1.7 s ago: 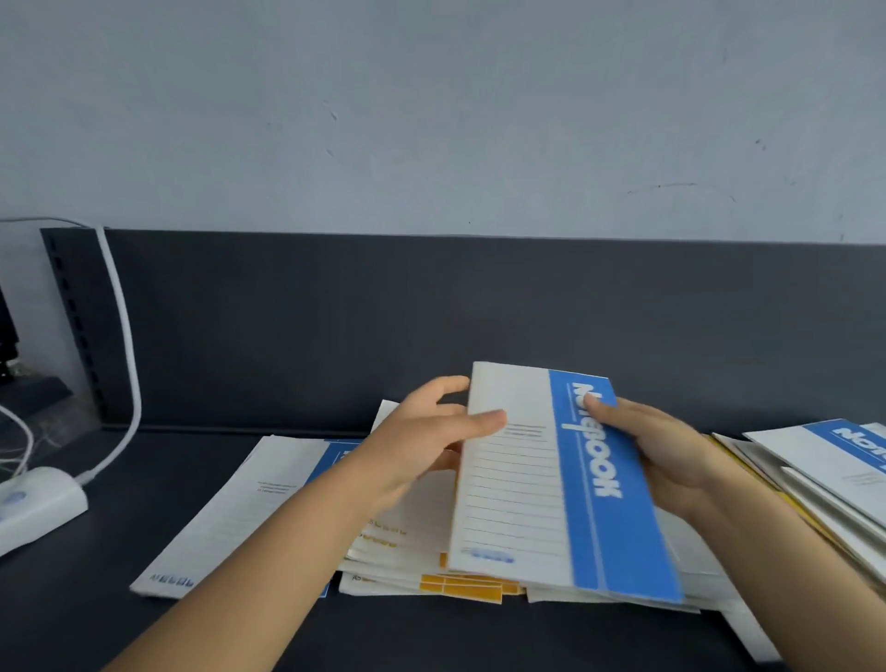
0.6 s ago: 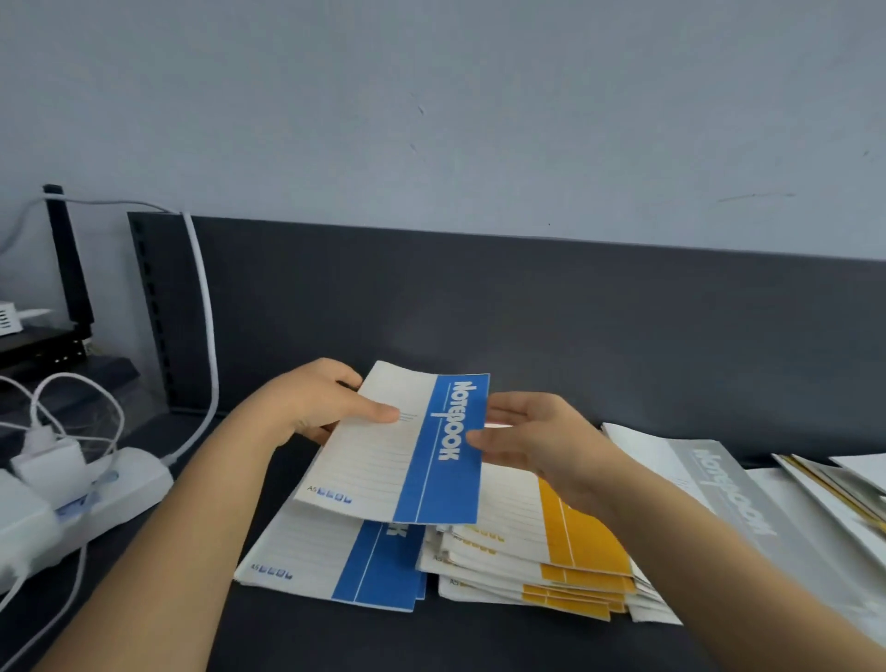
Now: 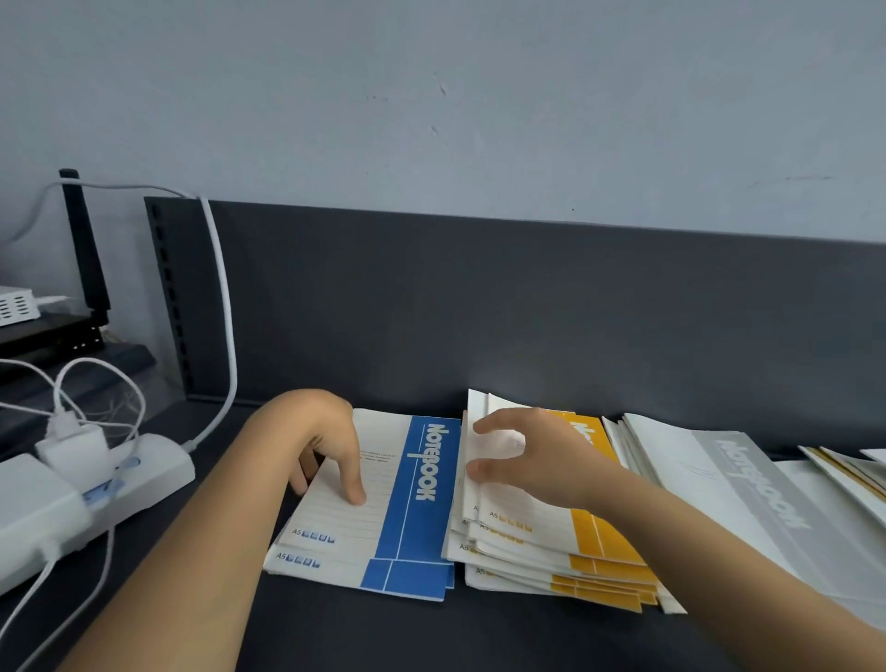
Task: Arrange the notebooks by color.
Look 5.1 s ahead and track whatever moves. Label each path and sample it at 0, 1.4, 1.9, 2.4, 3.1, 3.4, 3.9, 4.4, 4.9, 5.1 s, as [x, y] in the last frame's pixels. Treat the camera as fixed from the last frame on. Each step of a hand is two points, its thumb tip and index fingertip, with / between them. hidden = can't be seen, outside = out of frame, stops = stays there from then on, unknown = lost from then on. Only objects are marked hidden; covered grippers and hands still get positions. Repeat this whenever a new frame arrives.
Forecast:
bunch of mixed notebooks: hidden outside outside outside outside outside outside [736, 443] [537, 429] [541, 457]
blue and white notebook: outside outside outside outside outside outside outside [721, 430] [514, 406] [457, 440]
left hand: [349, 508]/[348, 476] outside outside outside outside outside outside [675, 395]/[647, 386] [501, 390]/[459, 365] [451, 422]/[408, 346]
right hand: [463, 455]/[468, 416] outside outside outside outside outside outside [787, 403]/[759, 405] [573, 375]/[568, 386] [557, 386]/[545, 393]

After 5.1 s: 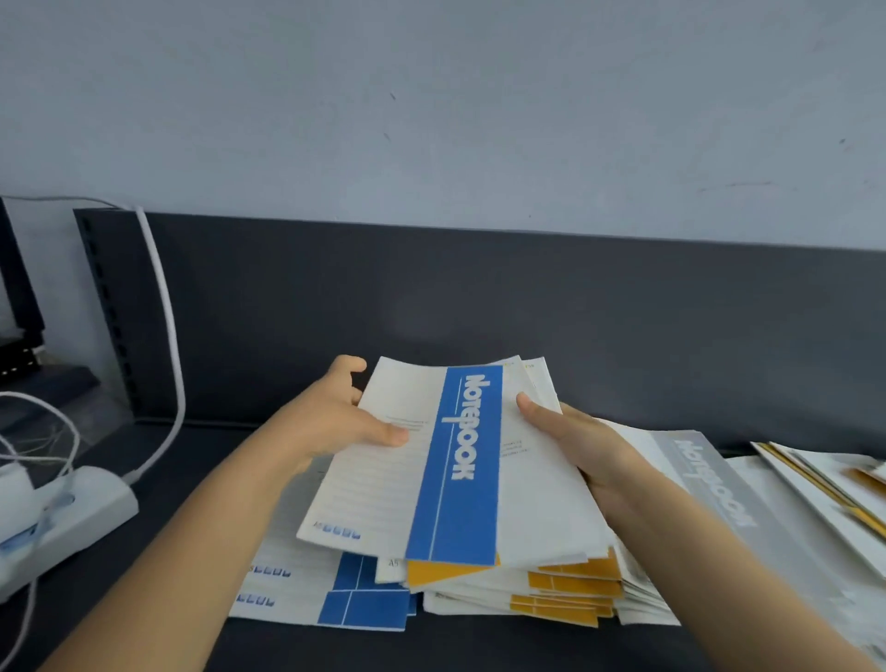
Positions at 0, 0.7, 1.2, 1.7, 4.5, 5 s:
bunch of mixed notebooks: [498, 471] [547, 447] [530, 458] [580, 470] [657, 457] [689, 427]
blue and white notebook: [415, 457] [339, 509] [362, 520] stops
yellow and white notebook: hidden [551, 442] [528, 454] [485, 479] [492, 489] [525, 496]
gray and white notebook: hidden hidden hidden [575, 491] [656, 468] [660, 433]
left hand: [408, 440]/[365, 361] [355, 482]/[323, 453] [461, 444]/[442, 420] [459, 491]/[449, 450] [415, 477]/[494, 503] [607, 410]/[562, 391]
right hand: [513, 399]/[504, 404] [572, 395]/[554, 408] [560, 384]/[536, 400] [568, 423]/[566, 421] [667, 388]/[625, 355] [702, 375]/[651, 337]

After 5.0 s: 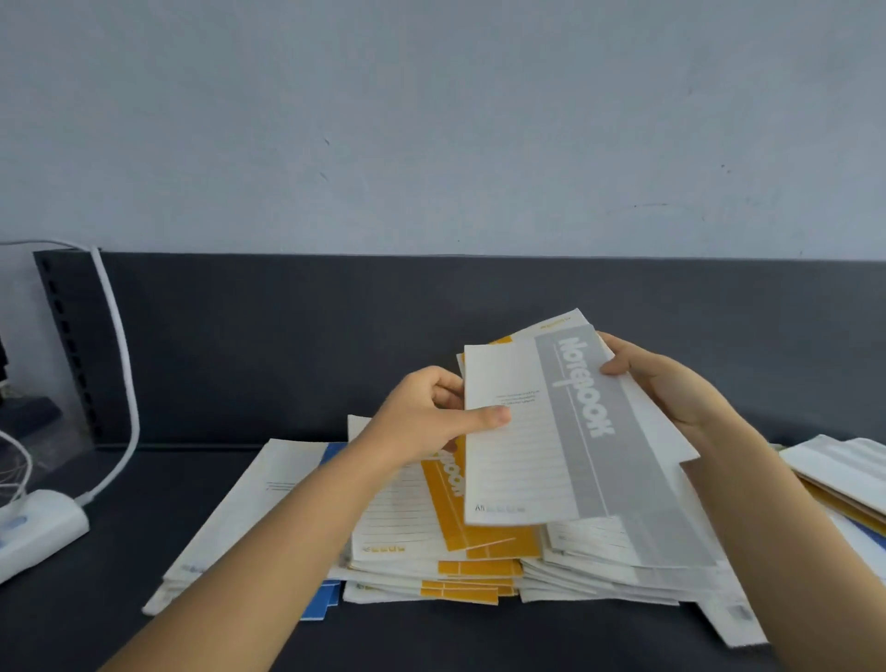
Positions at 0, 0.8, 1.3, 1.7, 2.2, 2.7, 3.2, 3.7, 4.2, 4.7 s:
bunch of mixed notebooks: [581, 423] [755, 387] [650, 423] [683, 446] [683, 467] [657, 446] [594, 473] [551, 443] [498, 419] [528, 428]
gray and white notebook: [554, 430] [593, 481] [626, 538] stops
yellow and white notebook: hidden [756, 381] [650, 421] [587, 420] [565, 454] [532, 428] [406, 482] [455, 509] [465, 532] [461, 531]
gray and white notebook: hidden hidden hidden [689, 446] [681, 467] [648, 447] [594, 472] [551, 444] [499, 420] [530, 428]
left hand: [508, 412]/[478, 397] [564, 449]/[543, 420] [601, 409]/[579, 398] [552, 405]/[543, 390] [532, 456]/[535, 424] [465, 442]/[461, 414] [380, 380]/[395, 378] [444, 387]/[443, 395] [421, 385]/[445, 407] [452, 472]/[445, 437]
right hand: [597, 377]/[555, 345] [788, 339]/[752, 306] [681, 390]/[647, 366] [662, 385]/[637, 388] [658, 398]/[633, 414] [638, 383]/[627, 409] [589, 400]/[572, 421] [563, 399]/[541, 416] [517, 373]/[507, 374] [546, 387]/[524, 395]

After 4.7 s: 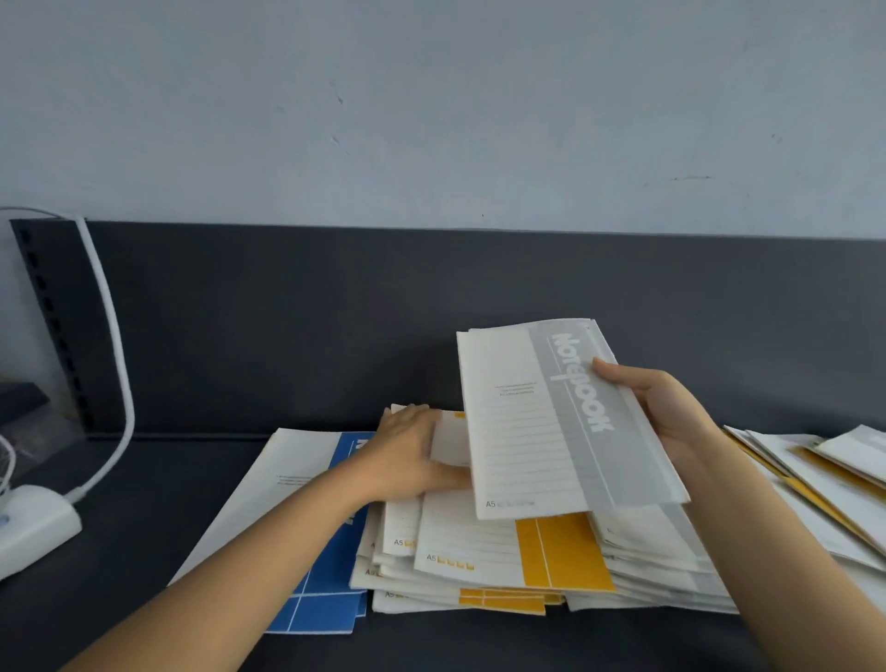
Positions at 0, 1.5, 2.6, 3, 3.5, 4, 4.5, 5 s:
bunch of mixed notebooks: [565, 420] [849, 413] hidden hidden hidden hidden hidden hidden
yellow and white notebook: [498, 533] [573, 505] [573, 505] [573, 505] hidden hidden hidden hidden
gray and white notebook: [565, 420] [635, 479] [662, 513] [662, 513] [662, 513] hidden hidden hidden
yellow and white notebook: hidden [847, 408] [392, 467] [454, 514] [458, 496] [468, 488] stops
gray and white notebook: hidden hidden [620, 417] [605, 395] [650, 437] [689, 474] [673, 514] [673, 514]
left hand: [479, 466]/[468, 428] [586, 452]/[574, 409] [400, 392]/[442, 384] [505, 462]/[447, 460] [438, 570]/[505, 463] [628, 493]/[588, 416] [714, 489]/[655, 448] outside
right hand: [587, 375]/[558, 384] [866, 345]/[826, 371] [613, 347]/[586, 376] [618, 349]/[594, 371] unknown

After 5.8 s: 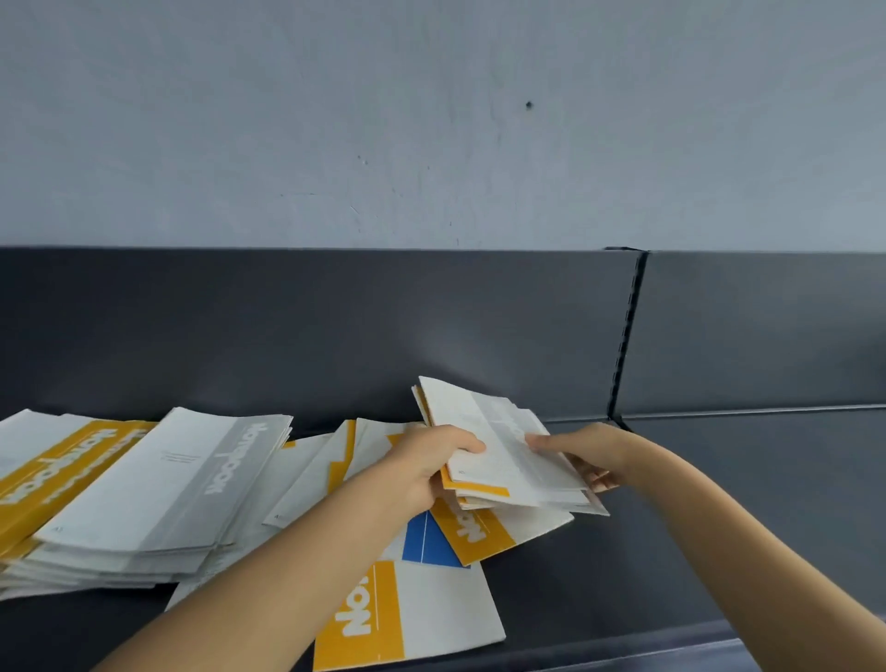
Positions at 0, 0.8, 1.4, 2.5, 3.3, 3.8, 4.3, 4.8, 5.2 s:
bunch of mixed notebooks: [498, 450] [199, 416] [350, 422] [194, 448] [191, 443] [214, 437] [185, 439] [313, 411] [389, 416]
gray and white notebook: [485, 441] [127, 404] [159, 438] [91, 530] [91, 530] [91, 530] [91, 530] [91, 530] hidden
yellow and white notebook: hidden hidden [311, 421] outside [27, 478] outside [45, 508] stops
gray and white notebook: hidden hidden hidden [78, 451] [86, 446] [120, 440] [80, 442] [95, 407] [125, 477]
yellow and white notebook: hidden hidden hidden hidden hidden hidden hidden [272, 407] [356, 414]
left hand: [487, 452]/[479, 438] [86, 397]/[87, 398] [127, 438]/[118, 434] outside outside/[5, 406] outside [33, 367]/[41, 387] [111, 388]/[116, 384] [152, 451]/[97, 439]
right hand: [522, 442]/[547, 466] [203, 394]/[201, 404] [318, 388]/[319, 395] [135, 409]/[144, 427] [129, 404]/[136, 426] [155, 400]/[179, 416] [145, 401]/[133, 420] [263, 385]/[258, 397] [360, 399]/[361, 406]

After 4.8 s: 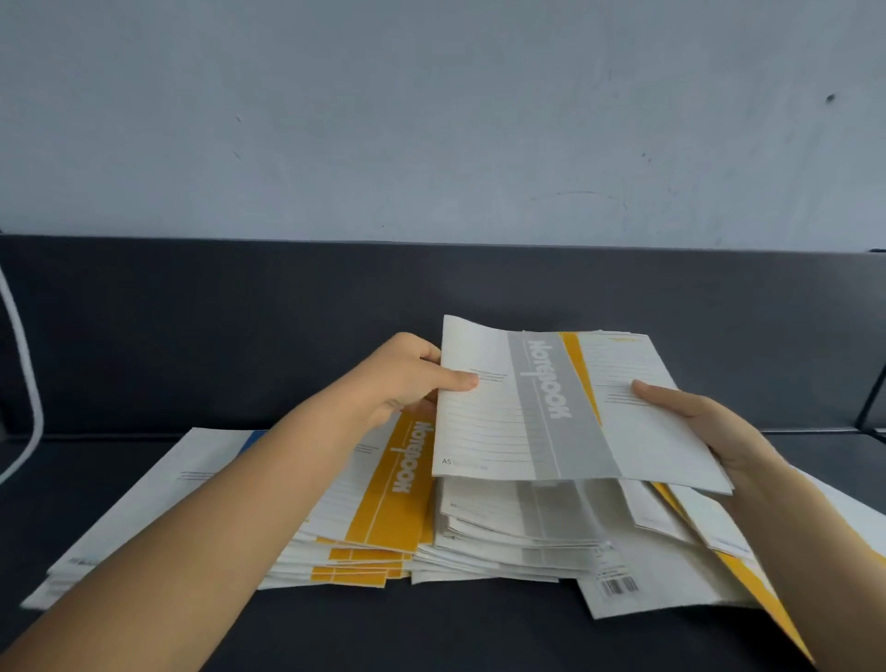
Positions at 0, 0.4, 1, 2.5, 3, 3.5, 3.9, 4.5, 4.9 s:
bunch of mixed notebooks: [630, 413] [713, 422] [522, 438] [499, 437] [513, 440] [571, 431] [558, 437] [512, 431] [519, 457]
gray and white notebook: [519, 402] [507, 471] [509, 528] stops
yellow and white notebook: [644, 409] [729, 419] [521, 432] [354, 418] [310, 370] [343, 448] [367, 486] [356, 504] [356, 504]
gray and white notebook: hidden hidden hidden [499, 430] [513, 435] [578, 428] [567, 431] [517, 428] [469, 421]
left hand: [474, 382]/[465, 378] [476, 444]/[433, 431] [486, 424]/[457, 380] [308, 437]/[332, 406] [266, 306]/[282, 314] [367, 368]/[363, 348] [364, 545]/[388, 434] [471, 406]/[449, 399] [433, 401]/[428, 390]
right hand: [631, 386]/[615, 398] [742, 405]/[719, 411] [578, 421]/[541, 405] [504, 404]/[485, 408] [528, 408]/[513, 416] [590, 398]/[573, 409] [582, 403]/[561, 412] [544, 402]/[520, 405] [539, 409]/[522, 401]

